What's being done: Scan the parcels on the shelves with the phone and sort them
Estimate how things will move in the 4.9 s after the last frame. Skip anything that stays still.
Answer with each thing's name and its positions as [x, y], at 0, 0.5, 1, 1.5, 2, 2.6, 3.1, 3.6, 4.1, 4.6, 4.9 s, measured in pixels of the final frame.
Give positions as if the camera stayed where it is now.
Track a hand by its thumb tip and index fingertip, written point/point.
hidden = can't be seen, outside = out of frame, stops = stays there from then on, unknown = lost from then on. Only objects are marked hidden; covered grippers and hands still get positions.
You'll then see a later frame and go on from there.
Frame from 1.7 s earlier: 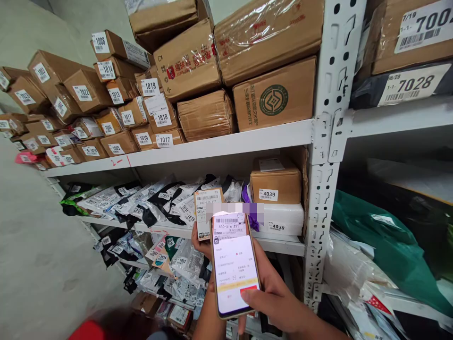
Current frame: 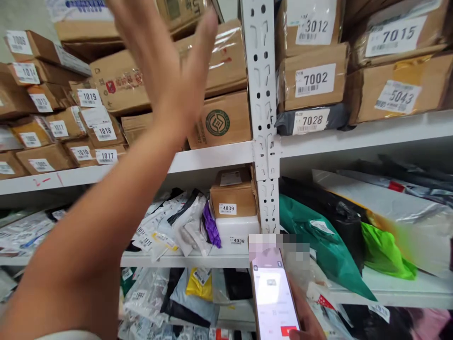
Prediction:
smartphone: [273, 293] [224, 299] [214, 309] [215, 315] [217, 314] [215, 313] [219, 323] [224, 275] [230, 184] [226, 180] [226, 180]
left hand: [199, 45]/[146, 14] [207, 302]/[217, 289] [197, 313]/[202, 297] [204, 320]/[204, 299] outside/[203, 300] [204, 332]/[209, 296] [144, 229]/[138, 220] [142, 222]/[128, 225] [153, 234]/[149, 229] [142, 243]/[152, 225] [141, 224]/[153, 212]
right hand: [291, 327]/[272, 269] [223, 294]/[225, 279] [209, 306]/[213, 292] [220, 324]/[216, 294] [227, 329]/[218, 291] [216, 338]/[215, 291] [228, 301]/[213, 301] [231, 265]/[211, 264] [221, 193]/[220, 187] [144, 259]/[134, 232] [154, 244]/[147, 227]

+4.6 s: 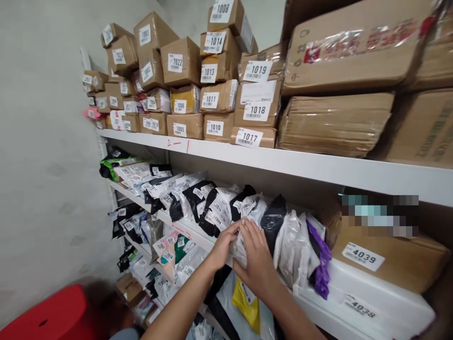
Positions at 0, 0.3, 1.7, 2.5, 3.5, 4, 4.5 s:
white plastic mailer with yellow patch: [248, 231] [249, 226] [254, 217] [253, 216] [254, 225] [260, 236] [260, 232]
left hand: [235, 237]/[246, 221] [225, 211]/[238, 204] [239, 209]/[243, 207] [246, 208]/[244, 210] [253, 242]/[255, 217] [263, 211]/[257, 212] [250, 224]/[254, 225]
right hand: [238, 258]/[238, 225] [237, 241]/[235, 220] [244, 239]/[248, 217] [248, 238]/[255, 216] [265, 248]/[268, 234] [264, 222]/[261, 208] [274, 222]/[270, 218]

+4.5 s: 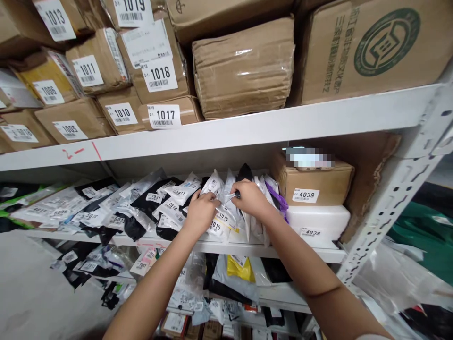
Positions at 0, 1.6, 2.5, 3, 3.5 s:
smartphone: [309, 159] [297, 157] [252, 180] [215, 178] [225, 179]
white plastic mailer with yellow patch: [229, 210] [226, 204] [224, 208] [226, 219] [220, 217]
left hand: [216, 208]/[220, 207] [217, 208]/[219, 209] [211, 193]/[212, 194] [211, 194]/[211, 194] [208, 197]/[210, 195]
right hand: [235, 197]/[231, 196] [282, 161]/[305, 139] [256, 202]/[254, 185] [219, 204]/[224, 181] [227, 202]/[232, 184]

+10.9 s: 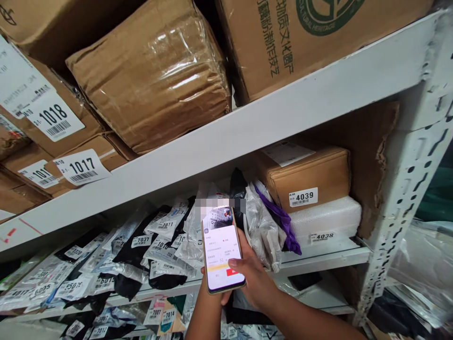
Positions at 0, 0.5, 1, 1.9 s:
smartphone: [222, 247] [217, 257] [220, 307] [225, 339]
right hand: [226, 261]/[224, 227] [230, 258]/[218, 233] [224, 282]/[206, 289] outside/[215, 320]

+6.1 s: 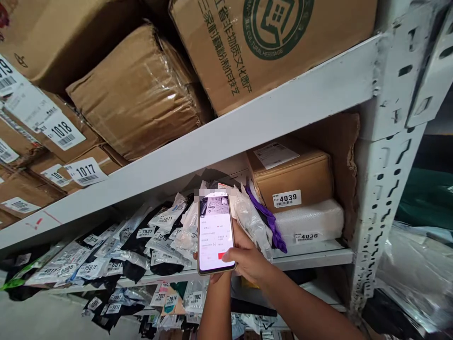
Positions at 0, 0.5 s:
smartphone: [215, 231] [195, 283]
right hand: [224, 260]/[218, 212] outside/[191, 254]

